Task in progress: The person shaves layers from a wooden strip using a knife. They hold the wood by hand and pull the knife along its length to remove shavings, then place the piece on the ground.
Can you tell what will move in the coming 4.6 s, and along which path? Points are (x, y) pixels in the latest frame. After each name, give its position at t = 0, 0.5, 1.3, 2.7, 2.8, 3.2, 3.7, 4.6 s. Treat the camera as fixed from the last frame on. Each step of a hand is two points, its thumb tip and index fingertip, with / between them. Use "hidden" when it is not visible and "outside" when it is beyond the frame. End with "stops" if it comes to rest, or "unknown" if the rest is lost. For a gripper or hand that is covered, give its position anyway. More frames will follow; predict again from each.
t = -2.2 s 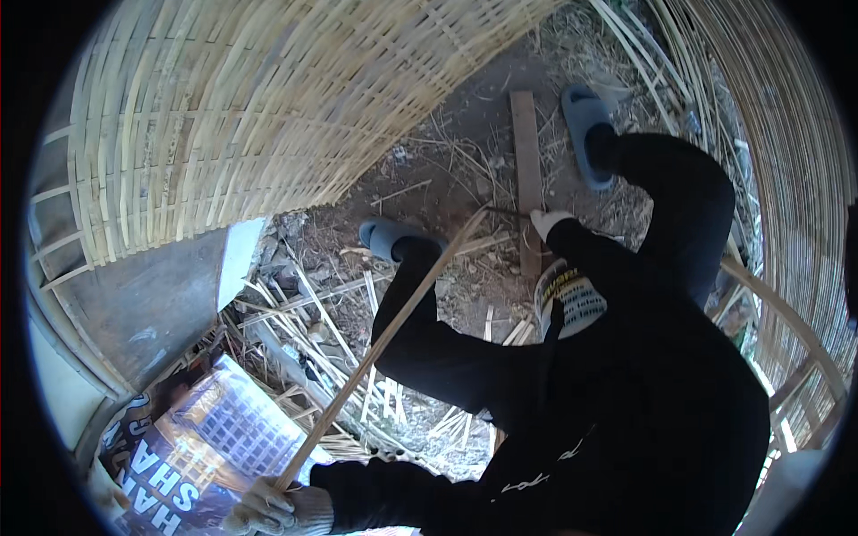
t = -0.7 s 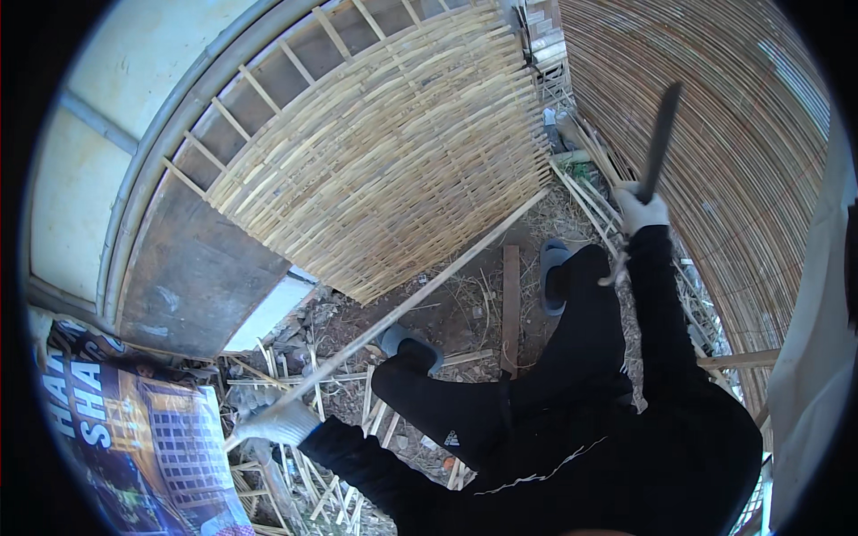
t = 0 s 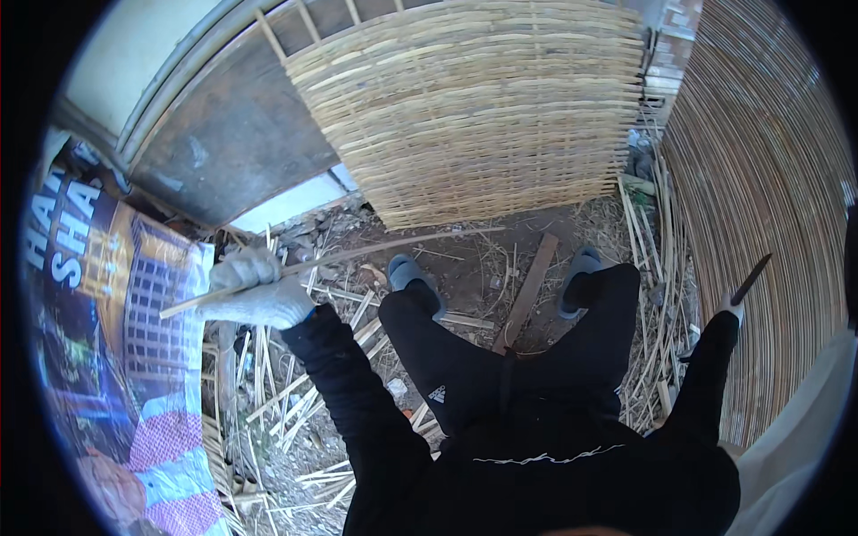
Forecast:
machete with dark blade: (745, 287) (577, 141) (363, 132) (546, 93) (562, 91) (590, 92) (592, 76) outside
long bamboo strip: (342, 256) (370, 224) (488, 243) (555, 207) (564, 203) (582, 204) (570, 196) (554, 140)
left hand: (192, 317)/(238, 294) (370, 239)/(394, 203) (472, 245)/(501, 216) (548, 206)/(551, 207) (558, 203)/(560, 206) (578, 203)/(577, 203) (562, 207)/(565, 207) (547, 166)/(555, 180)
right hand: (724, 292)/(730, 298) (606, 235)/(592, 206) (554, 286)/(533, 215) (653, 211)/(640, 176) (663, 207)/(651, 174) (683, 209)/(675, 186) (692, 195)/(680, 158) (662, 80)/(635, 32)

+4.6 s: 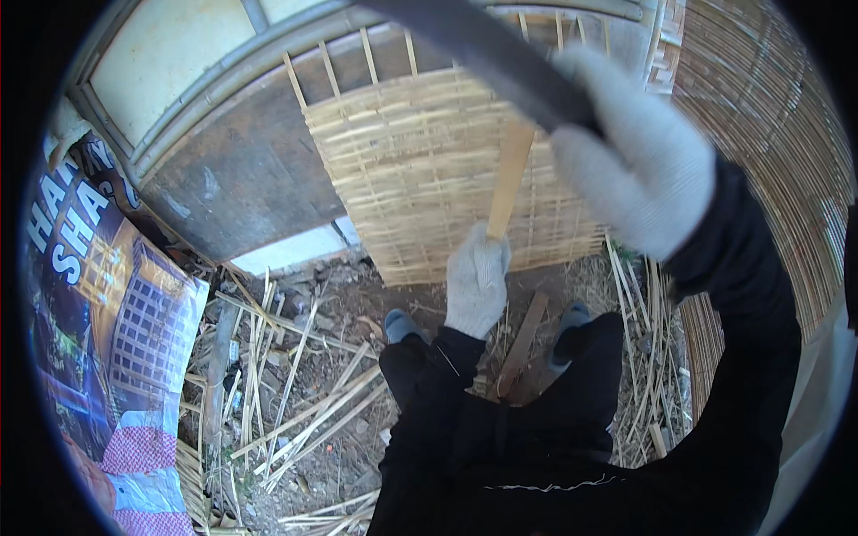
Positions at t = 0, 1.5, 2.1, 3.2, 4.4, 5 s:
machete with dark blade: (489, 51) (479, 70) (419, 79) (484, 166) (506, 238) (523, 265)
long bamboo strip: (501, 208) (511, 201) (519, 228) (520, 214) (476, 230) (439, 261)
thin pale bamboo shaving: hidden hidden hidden (539, 119) (550, 165) (561, 217)
left hand: (490, 234)/(503, 247) (515, 240)/(511, 244) (538, 87)/(510, 71) (451, 94)/(469, 112) (339, 165)/(364, 185) (279, 216)/(302, 248)
right hand: (566, 142)/(537, 93) (567, 134)/(568, 113) (519, 147)/(516, 124) (510, 199)/(518, 182) (526, 265)/(535, 262) (528, 286)/(537, 287)

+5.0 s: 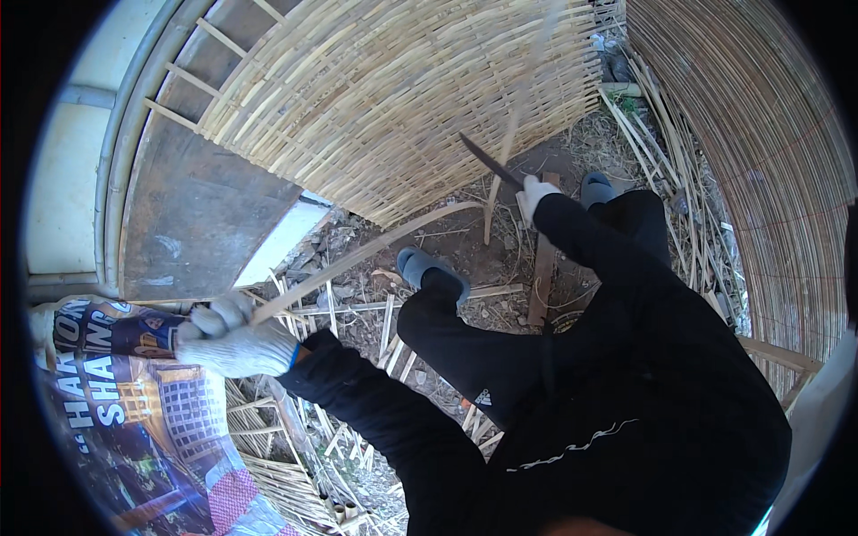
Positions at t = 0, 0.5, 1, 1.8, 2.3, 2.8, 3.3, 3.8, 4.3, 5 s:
machete with dark blade: (499, 170) (488, 170) (501, 247) (560, 208) (571, 173) (588, 170) (579, 172) (580, 136) (669, 49) (651, 139)
long bamboo strip: (362, 253) (364, 252) (351, 286) (348, 318) (357, 345) (345, 335) (341, 318) (335, 334) (344, 360) (361, 516)
thin pale bamboo shaving: (520, 100) (499, 103) (614, 138) (610, 166) (594, 171) (583, 182) (578, 187) (574, 161) (695, 164) hidden
left hand: (175, 334)/(213, 342) (184, 342)/(210, 353) (163, 336)/(190, 350) (148, 393)/(157, 382) (185, 444)/(195, 438) (155, 413)/(166, 430) (130, 400)/(151, 422) (192, 462)/(210, 465) (275, 523)/(293, 521) outside
right hand: (514, 194)/(525, 189) (511, 192)/(522, 187) (522, 258)/(528, 256) (567, 225)/(573, 223) (566, 182)/(573, 180) (583, 184)/(581, 184) (562, 190)/(562, 186) (567, 161)/(567, 159) (655, 91)/(649, 92) (661, 189)/(648, 181)

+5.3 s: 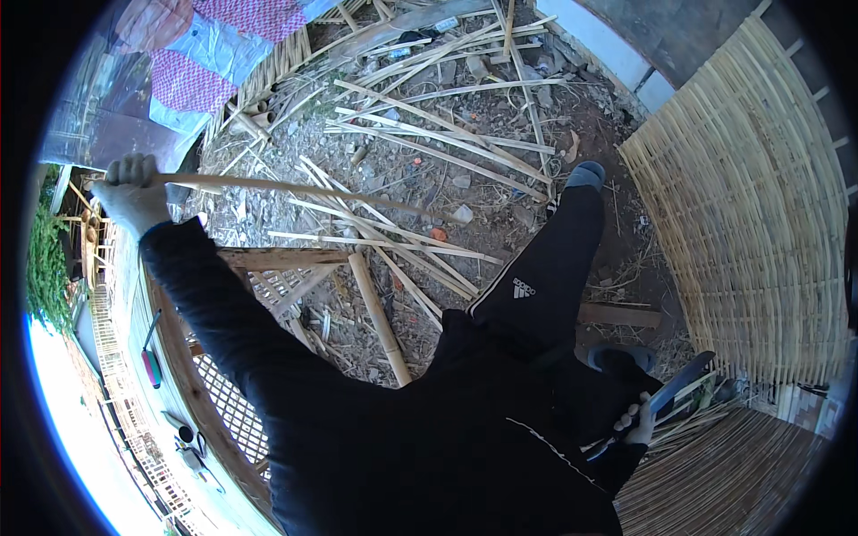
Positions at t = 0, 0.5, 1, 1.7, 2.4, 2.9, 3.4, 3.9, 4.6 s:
machete with dark blade: (670, 390) (671, 390) (677, 395) (668, 398) (691, 378) (689, 374) (682, 371) (687, 347) hidden
long bamboo strip: (282, 188) (263, 213) hidden hidden hidden hidden hidden hidden hidden
thick bamboo strip: (445, 149) (445, 149) (445, 149) (445, 149) (445, 149) (472, 130) (477, 123) (544, 85) (767, 114)
left hand: (99, 171)/(116, 181) (147, 151)/(169, 154) (369, 211)/(361, 205) (527, 192)/(524, 178) (529, 186)/(528, 184) (550, 155)/(549, 149) (577, 140)/(565, 143) (657, 97)/(653, 84) unknown
right hand: (651, 401)/(646, 393) (655, 401)/(650, 395) (648, 406)/(645, 401) (648, 412)/(639, 410) (671, 393)/(663, 393) (666, 390)/(658, 388) (673, 389)/(663, 381) (662, 367)/(668, 358) unknown

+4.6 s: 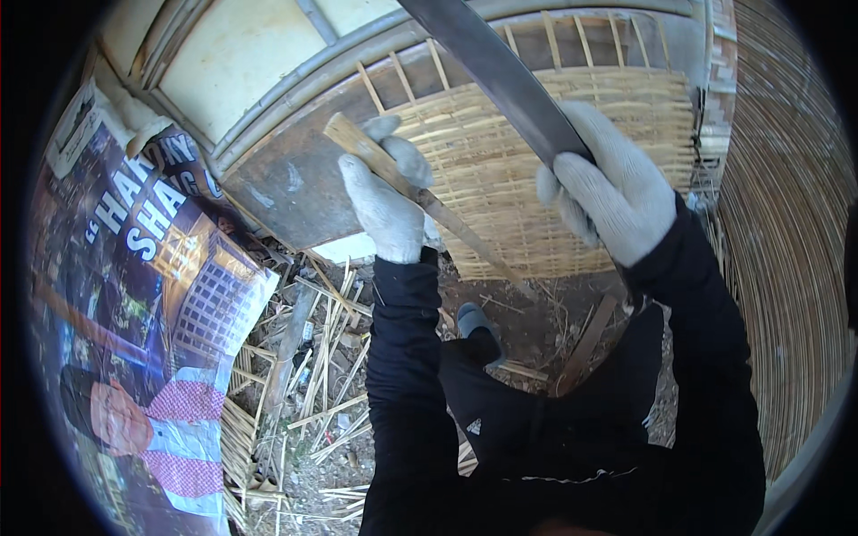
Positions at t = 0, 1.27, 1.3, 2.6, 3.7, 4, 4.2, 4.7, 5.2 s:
machete with dark blade: (509, 87) (668, 312) (665, 311) (665, 295) (663, 295) (661, 298) (659, 301) (650, 309) (604, 277)
thick bamboo strip: (426, 201) (252, 369) (262, 361) (370, 360) (370, 360) (370, 360) (370, 360) (370, 360) hidden
speckled flat bamboo strip: (387, 407) (387, 407) (387, 407) (387, 407) (395, 404) (392, 406) (369, 408) (310, 300) (335, 187)
left hand: (349, 154)/(399, 127) (207, 396)/(219, 344) (234, 373)/(242, 340) (454, 377)/(454, 379) (453, 388)/(452, 390) (432, 386)/(431, 389) (383, 398)/(383, 399) (313, 300)/(311, 308) (312, 167)/(341, 152)
right hand: (570, 164)/(545, 119) (668, 336)/(674, 323) (665, 336)/(672, 323) (673, 326)/(681, 321) (670, 322)/(680, 319) (672, 321)/(675, 323) (670, 323)/(671, 328) (657, 333)/(656, 334) (612, 319)/(607, 286)

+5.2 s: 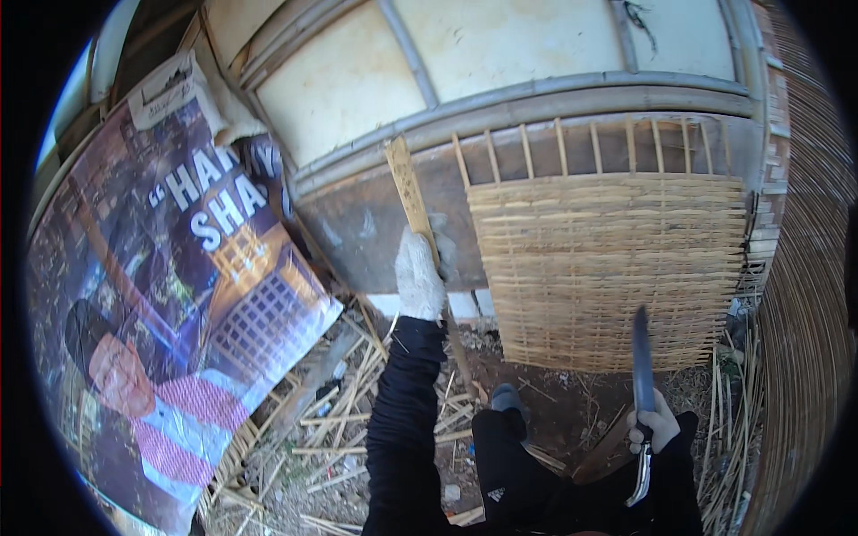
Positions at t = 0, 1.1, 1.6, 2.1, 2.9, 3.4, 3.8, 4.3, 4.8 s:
machete with dark blade: (643, 378) (591, 194) (573, 203) (541, 186) (535, 172) (555, 227) (539, 289) (550, 340) (548, 348)
speckled flat bamboo strip: (426, 255) (583, 351) (571, 338) (559, 324) (554, 309) (565, 302) (558, 305) (545, 303) (537, 297)
left hand: (414, 233)/(439, 224) (580, 334)/(578, 323) (570, 335)/(569, 314) (563, 334)/(564, 327) (564, 348)/(556, 353) (566, 335)/(559, 340) (564, 342)/(553, 342) (559, 282)/(548, 280) (554, 268)/(548, 280)
right hand: (642, 416)/(644, 386) (634, 301)/(629, 265) (621, 305)/(625, 266) (592, 254)/(595, 240) (587, 234)/(589, 219) (587, 282)/(592, 267) (579, 338)/(585, 324) (552, 367)/(556, 369) (558, 376)/(561, 374)

